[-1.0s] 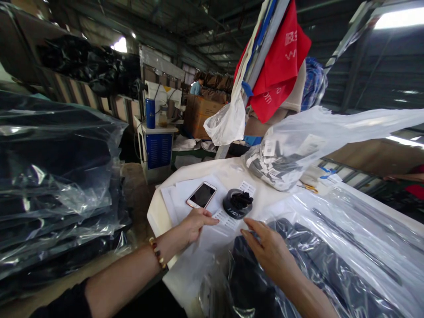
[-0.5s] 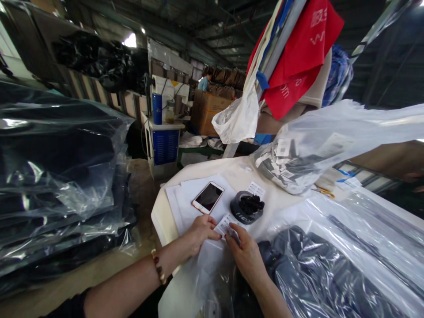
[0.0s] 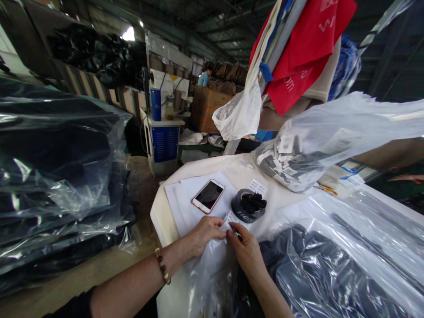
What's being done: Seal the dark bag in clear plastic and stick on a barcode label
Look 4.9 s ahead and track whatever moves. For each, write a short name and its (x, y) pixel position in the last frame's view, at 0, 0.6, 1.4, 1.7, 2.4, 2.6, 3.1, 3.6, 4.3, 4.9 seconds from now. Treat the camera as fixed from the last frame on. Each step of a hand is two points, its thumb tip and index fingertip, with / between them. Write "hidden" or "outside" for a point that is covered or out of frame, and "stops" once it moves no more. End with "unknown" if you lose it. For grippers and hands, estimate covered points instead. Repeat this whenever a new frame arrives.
small white barcode label: (225, 227) (228, 229) (225, 221) (230, 236) (253, 279) (260, 275) outside outside outside outside
left hand: (227, 238)/(229, 232) (230, 238)/(231, 234) (225, 214)/(222, 223) (235, 231)/(223, 242) (272, 276)/(246, 269) (277, 271)/(253, 268) outside/(400, 311) outside outside outside
right hand: (230, 231)/(228, 224) (235, 227)/(228, 228) (241, 233)/(240, 222) (238, 251)/(238, 237) (270, 298)/(261, 274) outside outside/(352, 316) outside outside outside

